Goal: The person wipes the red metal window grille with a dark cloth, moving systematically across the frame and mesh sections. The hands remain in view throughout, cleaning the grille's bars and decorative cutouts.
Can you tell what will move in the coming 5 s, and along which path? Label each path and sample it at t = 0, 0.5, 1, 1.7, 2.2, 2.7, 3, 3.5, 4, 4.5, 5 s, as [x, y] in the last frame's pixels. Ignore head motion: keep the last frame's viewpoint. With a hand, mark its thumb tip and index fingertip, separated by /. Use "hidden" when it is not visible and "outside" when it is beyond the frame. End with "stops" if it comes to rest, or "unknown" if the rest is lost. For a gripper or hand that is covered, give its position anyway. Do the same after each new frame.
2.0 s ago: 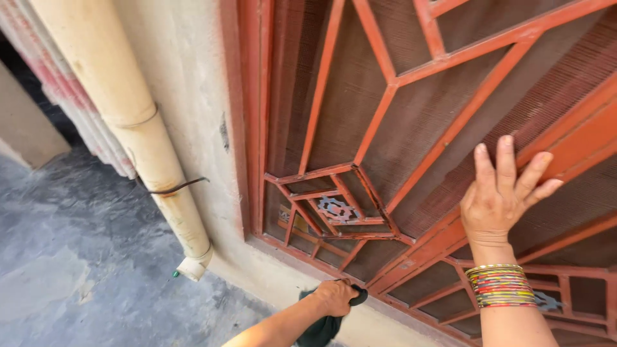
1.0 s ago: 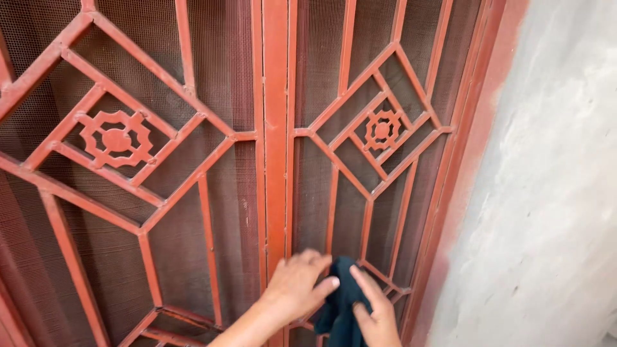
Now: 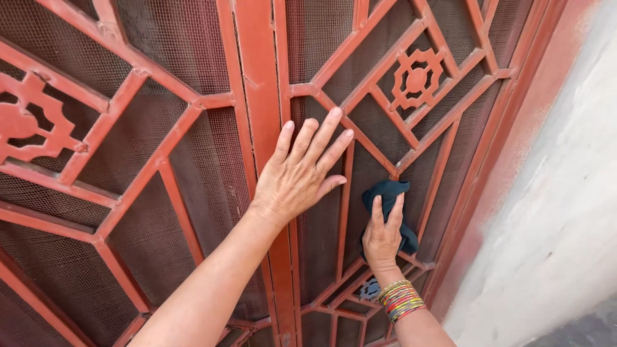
dark teal cloth: [389, 214] [389, 263] [352, 200] [347, 213] [346, 256] [363, 274] [423, 218] [463, 151] [466, 161] [455, 195] [437, 238]
left hand: [348, 182]/[352, 131] [346, 186]/[353, 137] [329, 184]/[339, 146] [339, 173]/[343, 133] [349, 177]/[352, 133] [356, 179]/[361, 133] [346, 181]/[348, 133] [353, 182]/[347, 133] [357, 178]/[351, 128] stops
right hand: [375, 215]/[378, 197] [385, 260]/[378, 237] [325, 184]/[327, 165] [323, 205]/[320, 186] [328, 251]/[323, 232] [358, 285]/[349, 267] [435, 223]/[437, 199] [447, 142]/[456, 116] [439, 154]/[452, 131] [429, 194]/[428, 174] [418, 241]/[411, 225]

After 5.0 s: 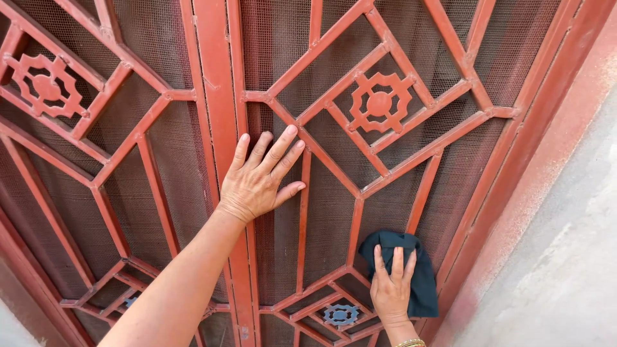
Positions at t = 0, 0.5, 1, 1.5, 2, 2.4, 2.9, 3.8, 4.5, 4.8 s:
dark teal cloth: [400, 270] [418, 250] [462, 184] [450, 215] [442, 235] [440, 243] [434, 259] [417, 322] outside outside
right hand: [383, 267]/[376, 249] [393, 240]/[411, 219] [455, 166]/[484, 140] [439, 209]/[449, 183] [434, 226]/[443, 207] [428, 235]/[439, 220] [415, 253]/[430, 237] [404, 334]/[394, 310] outside outside

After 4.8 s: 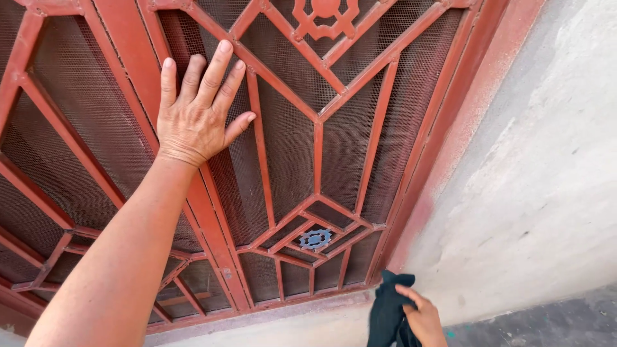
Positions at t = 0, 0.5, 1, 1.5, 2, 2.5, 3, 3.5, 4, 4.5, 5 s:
dark teal cloth: [393, 312] [372, 238] [368, 234] [388, 256] [355, 253] [359, 245] [353, 247] [337, 245] [334, 234] [307, 237] [321, 244]
left hand: [256, 113]/[240, 62] [255, 113]/[239, 61] [257, 105]/[232, 61] [256, 103]/[232, 59] [255, 103]/[233, 57] [253, 100]/[230, 54] [249, 98]/[227, 53] [246, 100]/[221, 57] [249, 102]/[224, 58] [248, 99]/[222, 55] [246, 99]/[219, 55]
right hand: [407, 307]/[398, 287] [394, 213]/[401, 211] [354, 219]/[368, 205] [386, 245]/[379, 219] [369, 238]/[362, 210] [366, 236]/[363, 208] [359, 228]/[367, 208] [344, 227]/[341, 201] [337, 220]/[337, 192] [319, 214]/[320, 181] [331, 228]/[337, 198]

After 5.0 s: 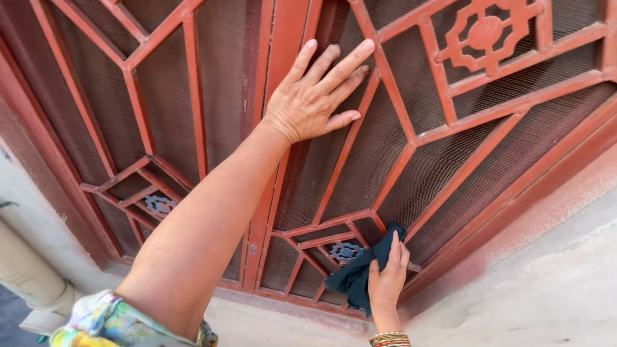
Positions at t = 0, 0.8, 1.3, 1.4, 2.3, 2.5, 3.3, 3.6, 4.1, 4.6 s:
dark teal cloth: [364, 272] [335, 263] [365, 280] [359, 281] [360, 277] [357, 279] [336, 263] [333, 255] [336, 274] [349, 247]
left hand: [365, 113]/[360, 66] [364, 114]/[362, 69] [366, 112]/[362, 67] [366, 112]/[363, 67] [366, 110]/[362, 65] [366, 110]/[365, 63] [355, 109]/[360, 76] [341, 105]/[361, 88] [347, 118]/[353, 111] [346, 127]/[366, 104]
right hand: [379, 260]/[397, 234] [355, 249]/[371, 226] [376, 268]/[388, 246] [370, 266]/[382, 244] [368, 266]/[381, 243] [364, 260]/[382, 244] [366, 236]/[375, 228] [382, 235]/[384, 232] [367, 252]/[378, 242] [374, 248]/[380, 213]

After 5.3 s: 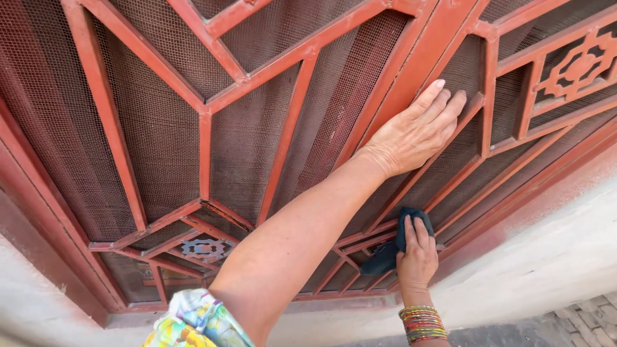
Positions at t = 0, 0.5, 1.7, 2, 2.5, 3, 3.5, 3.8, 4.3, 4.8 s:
dark teal cloth: [400, 239] [373, 264] [397, 253] [365, 265] [383, 271] [391, 253] [380, 259] [360, 264] [340, 274] [370, 266]
left hand: [447, 128]/[453, 111] [453, 129]/[460, 111] [453, 129]/[465, 109] [450, 128]/[463, 106] [456, 127]/[469, 106] [454, 127]/[468, 105] [455, 126]/[475, 100] [455, 128]/[465, 108] [454, 130]/[464, 111] [456, 131]/[473, 107]
right hand: [409, 252]/[409, 216] [394, 258]/[385, 222] [408, 247]/[406, 211] [387, 256]/[388, 225] [415, 260]/[421, 247] [390, 257]/[406, 233] [379, 259]/[386, 233] [356, 267]/[361, 242] [340, 271]/[340, 260] [350, 265]/[351, 237]

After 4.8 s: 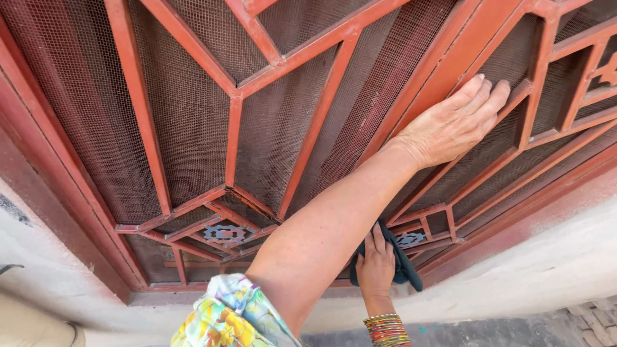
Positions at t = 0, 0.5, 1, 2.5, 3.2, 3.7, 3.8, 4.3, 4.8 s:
dark teal cloth: [386, 258] [338, 283] [435, 184] [422, 214] [410, 238] [405, 247] [405, 247] [404, 249] [412, 248]
left hand: [483, 120]/[504, 94] [479, 120]/[499, 95] [497, 141]/[534, 101] [521, 143]/[553, 105] [522, 130]/[557, 111] [518, 133]/[551, 110] [517, 134]/[545, 110] [530, 131]/[541, 109] [536, 123]/[556, 98]
right hand: [365, 257]/[367, 229] [341, 257]/[341, 238] [470, 150]/[517, 135] [396, 203]/[417, 187] [381, 231]/[400, 219] [380, 246]/[401, 234] [381, 247]/[402, 235] [394, 260]/[408, 246] [410, 255]/[418, 252]

